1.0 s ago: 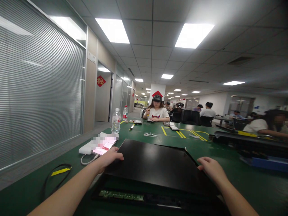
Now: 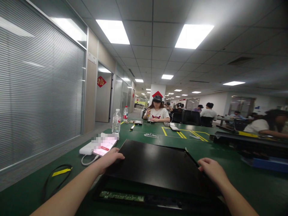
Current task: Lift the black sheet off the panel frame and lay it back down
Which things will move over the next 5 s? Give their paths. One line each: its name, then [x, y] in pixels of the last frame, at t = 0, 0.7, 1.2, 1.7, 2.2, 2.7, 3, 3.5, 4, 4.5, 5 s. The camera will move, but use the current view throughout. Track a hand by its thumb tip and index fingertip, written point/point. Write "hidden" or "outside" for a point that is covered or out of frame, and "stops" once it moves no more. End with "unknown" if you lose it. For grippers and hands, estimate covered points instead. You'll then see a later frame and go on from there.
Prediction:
black sheet: [157, 161] [157, 161] [158, 162] [157, 161] [157, 162] [156, 163] [155, 166] [155, 167] stops
left hand: [125, 156]/[124, 153] [126, 157]/[125, 152] [126, 158]/[125, 152] [126, 158]/[124, 152] [126, 151]/[125, 151] [123, 154]/[122, 154] [120, 158]/[119, 158] [120, 160]/[117, 162] [120, 161]/[118, 162] [119, 161]/[117, 162] [114, 159]/[118, 163]

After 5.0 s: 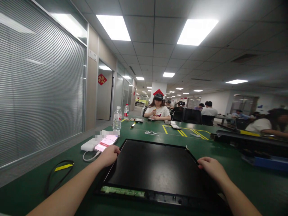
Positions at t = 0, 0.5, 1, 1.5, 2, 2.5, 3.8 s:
left hand: [117, 155]/[121, 159] [115, 156]/[120, 159] [124, 159]/[126, 150] [124, 183]/[135, 160] [121, 187]/[135, 161] [115, 188]/[134, 160] [125, 166]/[131, 154]

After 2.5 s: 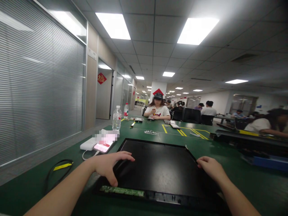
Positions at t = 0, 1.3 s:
left hand: [113, 188]/[132, 159] [124, 165]/[129, 153]

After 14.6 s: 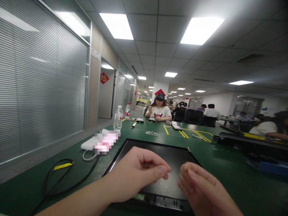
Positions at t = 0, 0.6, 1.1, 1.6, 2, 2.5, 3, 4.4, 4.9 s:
black sheet: [169, 162] [169, 162] [169, 162] [160, 166] [164, 157] [164, 160] [163, 158] hidden hidden
left hand: [168, 172]/[170, 174] [126, 140]/[125, 142] [116, 147]/[119, 149] [119, 155]/[120, 157] [123, 145]/[125, 141] [126, 149]/[128, 144] [127, 145]/[130, 142] [89, 152]/[110, 152] [79, 162]/[102, 162]
right hand: [189, 171]/[184, 166] [206, 157]/[203, 156] [204, 170]/[202, 165] [210, 174]/[204, 164] [212, 173]/[204, 164] [210, 174]/[202, 165] [203, 169]/[200, 164] unknown

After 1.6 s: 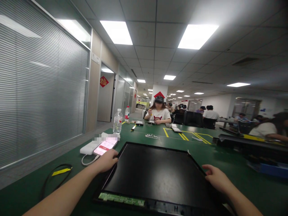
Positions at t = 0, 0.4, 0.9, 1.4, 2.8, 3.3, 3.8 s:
black sheet: [157, 170] [160, 161] [160, 164] [158, 162] hidden hidden [215, 158]
left hand: [119, 159]/[120, 161] [122, 149]/[124, 145] [125, 153]/[128, 148] [126, 149]/[129, 147] [90, 157]/[110, 157] [80, 168]/[102, 167] [123, 157]/[123, 158]
right hand: [208, 177]/[202, 167] [210, 176]/[202, 167] [208, 177]/[201, 168] [202, 172]/[198, 167] unknown

